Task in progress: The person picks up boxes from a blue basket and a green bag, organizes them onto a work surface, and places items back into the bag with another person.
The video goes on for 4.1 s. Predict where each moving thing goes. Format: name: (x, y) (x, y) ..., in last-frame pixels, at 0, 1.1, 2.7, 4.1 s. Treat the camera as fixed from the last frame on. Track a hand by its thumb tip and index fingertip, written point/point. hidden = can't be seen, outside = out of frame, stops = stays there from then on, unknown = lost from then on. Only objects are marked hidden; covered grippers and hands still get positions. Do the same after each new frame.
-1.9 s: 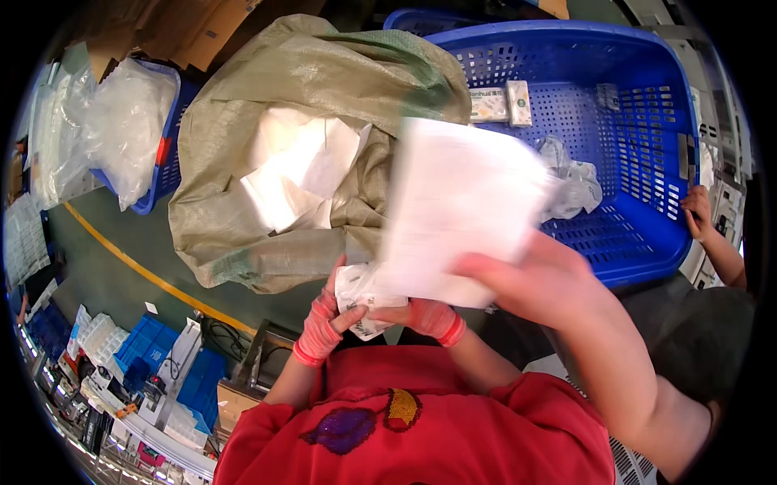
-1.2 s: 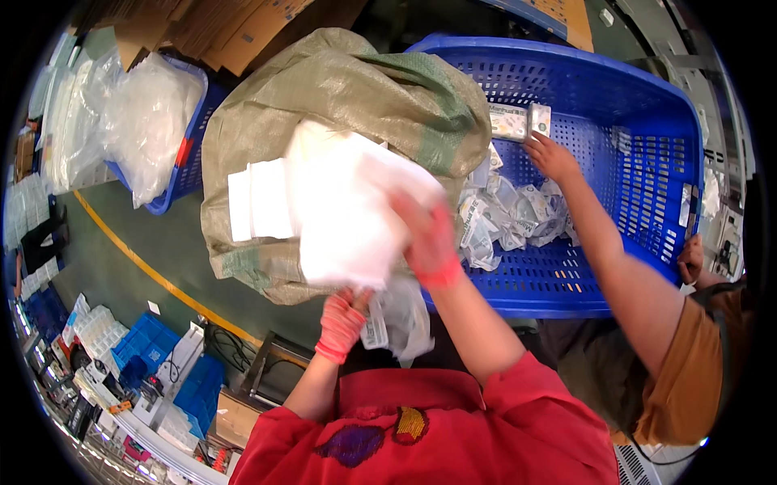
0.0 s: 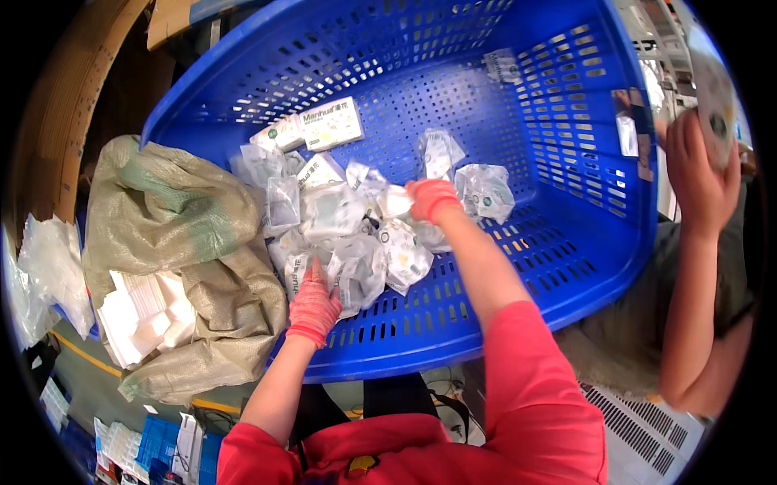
white tissue pack: (391, 202) (377, 274) (284, 434) (370, 301)
left hand: (334, 290)/(315, 257) (354, 254)/(345, 242) (297, 450)/(277, 439) (344, 303)/(358, 280)
right hand: (420, 209)/(417, 196) (411, 238)/(415, 203) (297, 433)/(286, 428) (529, 255)/(533, 245)

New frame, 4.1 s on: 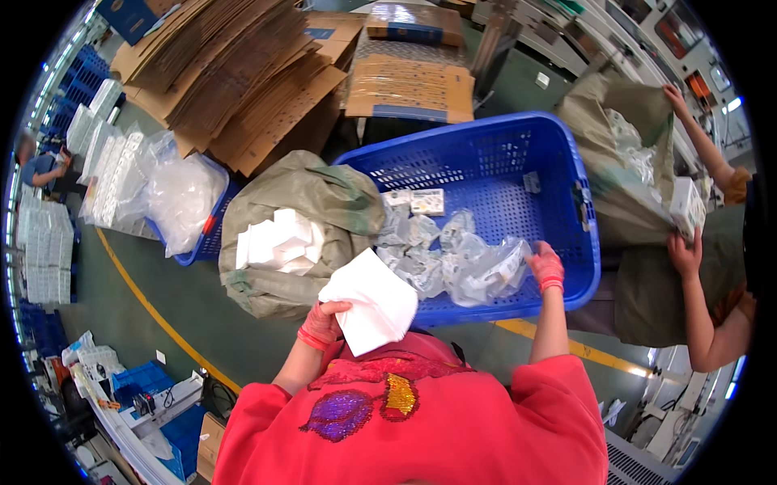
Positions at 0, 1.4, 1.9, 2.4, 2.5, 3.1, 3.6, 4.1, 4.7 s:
white tissue pack: (396, 198) (396, 198) (374, 170) (355, 360) (324, 366) (372, 390) (347, 391) (349, 380) (375, 416)
printed plastic wrapper: (492, 272) (501, 237) (501, 237) hidden hidden hidden hidden hidden hidden
left hand: (345, 303)/(358, 281) (185, 285)/(187, 278) (263, 418)/(249, 401) (324, 341)/(329, 331) (312, 352)/(317, 339) (346, 369)/(351, 355) (328, 381)/(347, 376) (341, 378)/(330, 356) (367, 431)/(357, 387)
right hand: (529, 255)/(533, 245) (410, 325)/(407, 321) (393, 180)/(390, 167) (397, 395)/(379, 376) (439, 371)/(441, 333) (370, 377)/(363, 349) (377, 401)/(351, 390) (355, 358)/(355, 356) (426, 290)/(424, 297)

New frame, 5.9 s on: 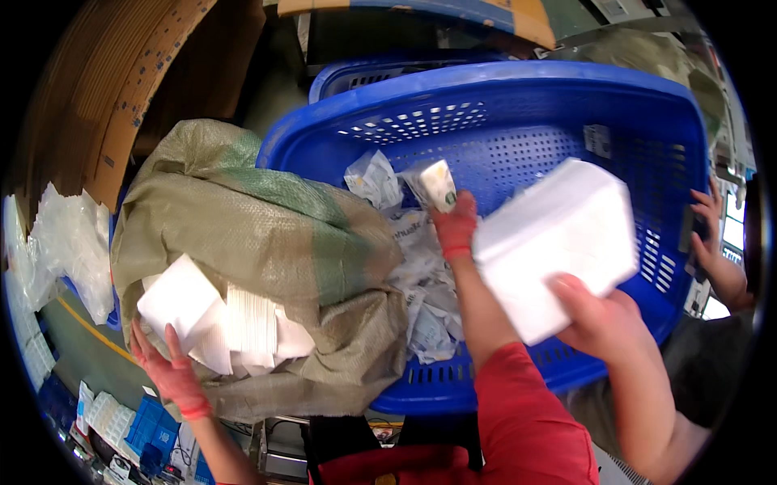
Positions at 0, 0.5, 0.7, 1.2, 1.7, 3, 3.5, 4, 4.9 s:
white tissue pack: (432, 186) outside outside (202, 437) (260, 430) outside (162, 320) (183, 323) (253, 313)
printed plastic wrapper: hidden hidden hidden hidden hidden (346, 413) (521, 307) hidden hidden
left hand: (175, 329)/(153, 320) (315, 465)/(304, 425) (207, 454)/(203, 435) (184, 368)/(222, 359) (245, 408)/(255, 397) outside/(313, 472) (166, 372)/(157, 334) (180, 356)/(177, 331) (223, 321)/(197, 302)
right hand: (426, 212)/(447, 202) outside/(360, 471) outside outside/(223, 473) (286, 445)/(275, 435) (372, 387)/(369, 376) (557, 284)/(573, 269) (444, 266)/(445, 258) (381, 292)/(403, 236)

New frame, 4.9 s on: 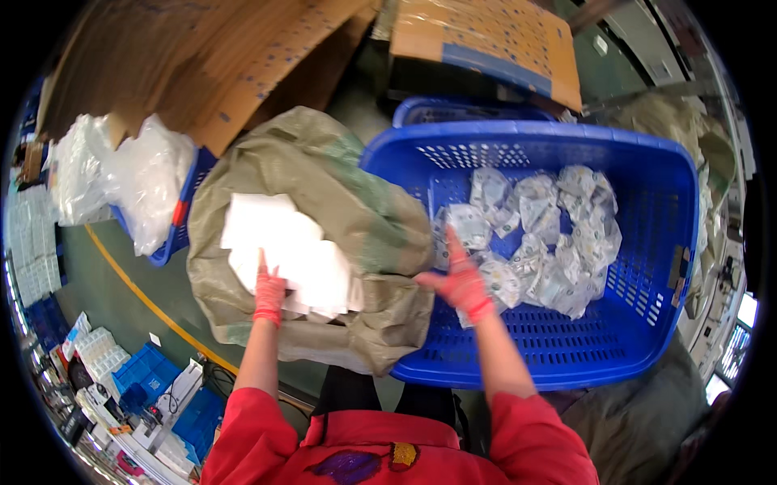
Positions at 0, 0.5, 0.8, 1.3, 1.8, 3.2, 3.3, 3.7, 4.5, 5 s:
green woven sack: (310, 240) (284, 253) (305, 283) (216, 371) (116, 438) (176, 311) (178, 316) (164, 327) stops
left hand: (282, 271)/(261, 251) (288, 297)/(275, 269) (225, 307)/(199, 303) (195, 404)/(191, 395) (126, 443)/(117, 427) (149, 351)/(141, 340) (159, 360)/(147, 346) (243, 422)/(234, 408) (153, 406)/(152, 404) (107, 421)/(105, 421)
right hand: (428, 268)/(452, 232) (435, 299)/(430, 280) (520, 309)/(510, 288) (379, 309)/(380, 319) unknown

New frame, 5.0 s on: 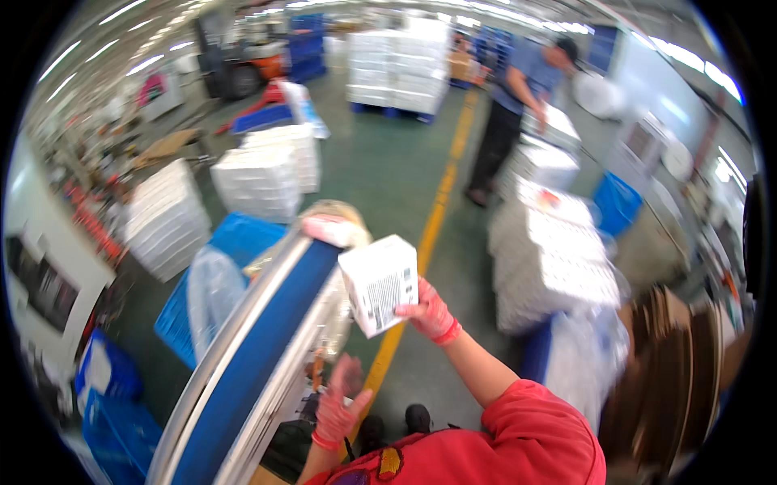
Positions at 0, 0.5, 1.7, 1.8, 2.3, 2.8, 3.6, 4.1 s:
white tissue pack: (379, 284) (523, 458) (610, 358) (611, 324) (508, 209) (512, 172) (555, 136) (563, 151)
left hand: (372, 394)/(345, 359) (507, 478)/(538, 439) (557, 366)/(560, 340) (553, 343)/(557, 313) (496, 220)/(491, 211) (509, 184)/(503, 178) (555, 130)/(558, 123) (557, 146)/(563, 144)
right hand: (397, 310)/(391, 280) (506, 468)/(550, 439) (597, 375)/(616, 363) (595, 343)/(616, 334) (532, 242)/(532, 226) (521, 171)/(524, 156) (555, 143)/(556, 144) (566, 150)/(569, 158)

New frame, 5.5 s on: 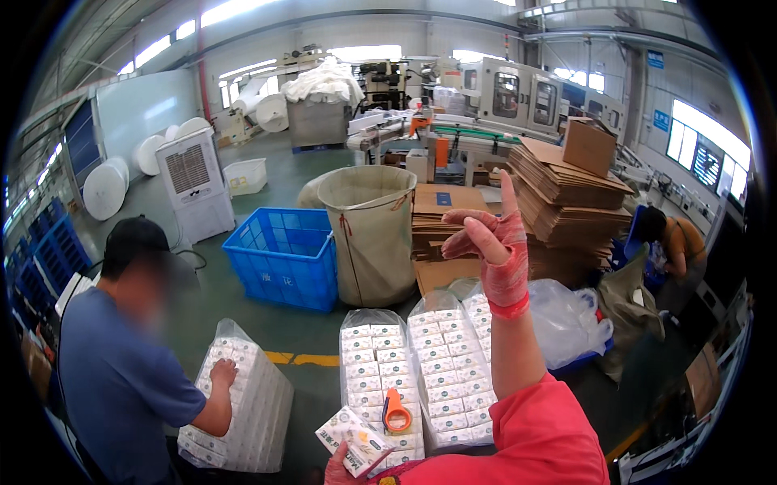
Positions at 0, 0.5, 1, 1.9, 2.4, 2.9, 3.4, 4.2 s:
white tissue pack: (353, 440) (355, 448) (364, 445) (312, 437) (296, 430) (340, 440) (346, 448) (308, 448)
left hand: (349, 442)/(370, 435) (348, 450)/(359, 444) (359, 448)/(370, 440) (314, 444)/(312, 430) (317, 447)/(288, 430) (352, 464)/(318, 439) (361, 467)/(321, 438) (302, 436)/(324, 425)
right hand: (472, 223)/(504, 176) (484, 231)/(504, 180) (472, 261)/(486, 214) (366, 454)/(335, 427) (359, 453)/(327, 430) (359, 467)/(345, 421) (359, 457)/(351, 431) (312, 459)/(307, 433)

